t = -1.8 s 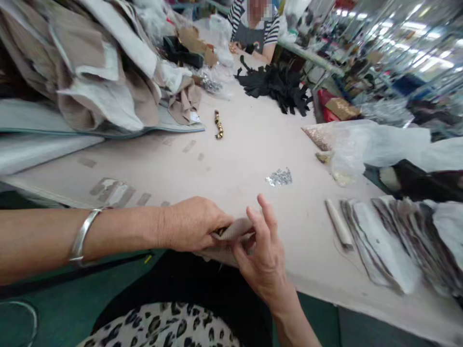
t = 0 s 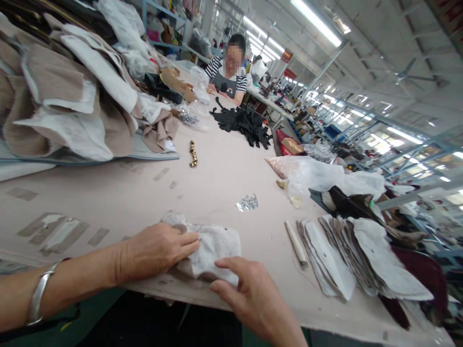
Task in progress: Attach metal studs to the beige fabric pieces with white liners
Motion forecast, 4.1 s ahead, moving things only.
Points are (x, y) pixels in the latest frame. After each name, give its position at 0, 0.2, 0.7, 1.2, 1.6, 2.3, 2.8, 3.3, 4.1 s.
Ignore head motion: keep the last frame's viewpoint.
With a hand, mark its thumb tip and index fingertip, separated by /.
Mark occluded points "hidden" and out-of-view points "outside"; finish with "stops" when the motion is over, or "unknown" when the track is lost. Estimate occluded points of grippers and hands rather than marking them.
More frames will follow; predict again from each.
beige fabric piece with white liner: (206, 251) (207, 253) (205, 252) (204, 253) (205, 257) (205, 254) (207, 255) (201, 255) (196, 254)
white-handled pressing tool: (296, 243) (296, 243) (296, 243) (296, 243) (296, 243) (296, 243) (296, 240) (235, 238) hidden
small silver washer: hidden hidden (246, 208) (224, 217) (199, 239) (199, 238) (200, 238) (199, 240) hidden
left hand: (183, 244)/(192, 250) (174, 246)/(199, 245) (177, 250)/(200, 245) (182, 252)/(195, 249) (184, 252)/(192, 251) (179, 249)/(198, 247) (177, 250)/(197, 247) (183, 251)/(194, 250) (185, 255)/(187, 255)
right hand: (217, 278)/(213, 265) (247, 217)/(243, 214) (238, 206)/(234, 206) (222, 211)/(222, 220) (197, 239)/(199, 243) (242, 217)/(241, 218) (296, 230)/(293, 229) (257, 213)/(248, 233) unknown

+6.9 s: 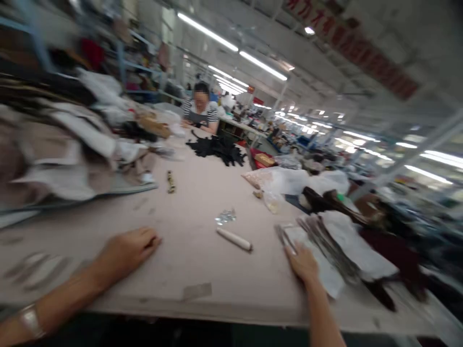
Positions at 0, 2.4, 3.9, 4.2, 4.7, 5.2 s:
beige fabric piece with white liner: (311, 258) hidden (298, 252) stops
beige fabric piece with white liner: (139, 164) (136, 139) (171, 254) (180, 249) (178, 254) (178, 252)
handful of gold studs: hidden hidden (135, 243) (149, 233) (128, 230) (85, 222)
left hand: (156, 240)/(148, 251) (145, 237)/(151, 241) (144, 240)/(160, 232) (154, 234)/(166, 231) (155, 225)/(159, 232) (114, 224)/(132, 221)
right hand: (288, 240)/(290, 242) (140, 111)/(160, 127) (197, 253)/(196, 258) (209, 237)/(211, 237) (202, 266)/(202, 271) (233, 255)/(237, 267)

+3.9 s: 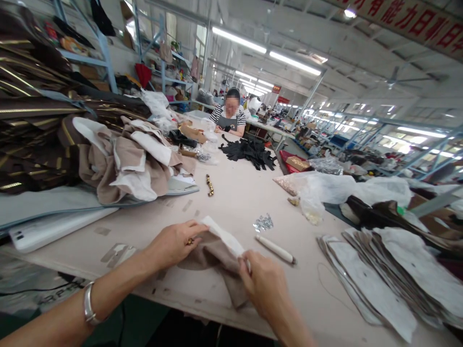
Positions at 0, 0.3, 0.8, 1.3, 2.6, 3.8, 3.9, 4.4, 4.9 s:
beige fabric piece with white liner: (216, 254) (224, 248) (224, 252) (235, 269) (224, 276) (225, 270) (225, 269) (225, 278) (234, 285)
handful of gold studs: (190, 241) (199, 233) (190, 230) (173, 224) (219, 244) (221, 250) (221, 251) (224, 263) hidden
left hand: (197, 240)/(209, 233) (204, 234)/(213, 233) (205, 226)/(208, 233) (195, 229)/(202, 225) (226, 266)/(219, 261) unknown
right hand: (245, 260)/(244, 264) (256, 245)/(256, 244) (249, 273)/(250, 279) (303, 274)/(304, 286) (239, 267)/(228, 264) (234, 277)/(233, 279) (233, 276)/(232, 278) (237, 277)/(237, 256) (241, 289)/(234, 288)

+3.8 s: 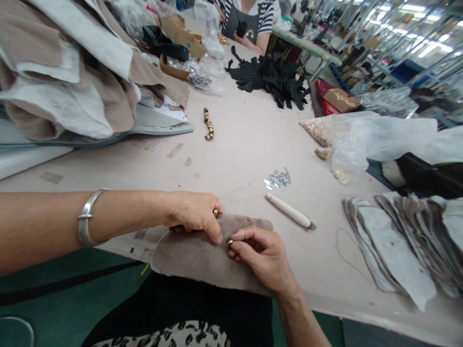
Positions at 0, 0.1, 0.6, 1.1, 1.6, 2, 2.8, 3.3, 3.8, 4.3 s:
beige fabric piece with white liner: (212, 253) (212, 253) (212, 259) (224, 271) (216, 297) (253, 219) (230, 227) (231, 227) (219, 222) (222, 223)
handful of gold studs: (216, 211) (216, 212) (220, 225) hidden hidden hidden (168, 223) (171, 224) stops
small silver washer: hidden hidden hidden hidden hidden hidden hidden (266, 179) (221, 234) (223, 234)
right hand: (232, 243)/(230, 244) (231, 243)/(229, 244) (236, 242)/(238, 221) (238, 266)/(228, 264) (231, 289)/(223, 288) (260, 220)/(255, 215) (274, 184)/(269, 175) (270, 183)/(265, 180) (222, 236)/(230, 229) (227, 238)/(226, 230)

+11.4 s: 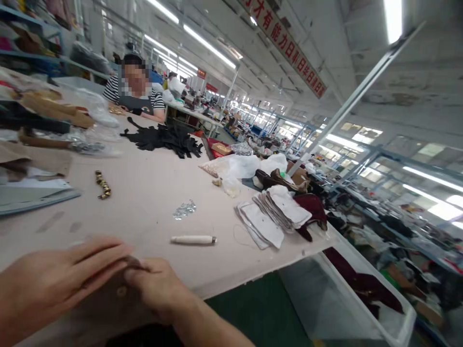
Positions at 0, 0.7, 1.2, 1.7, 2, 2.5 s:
beige fabric piece with white liner: hidden (266, 221) (239, 225) stops
handful of gold studs: hidden hidden (69, 294) (36, 305) (66, 297) (54, 302)
gold stud: hidden hidden hidden (54, 293) (66, 292) (72, 292)

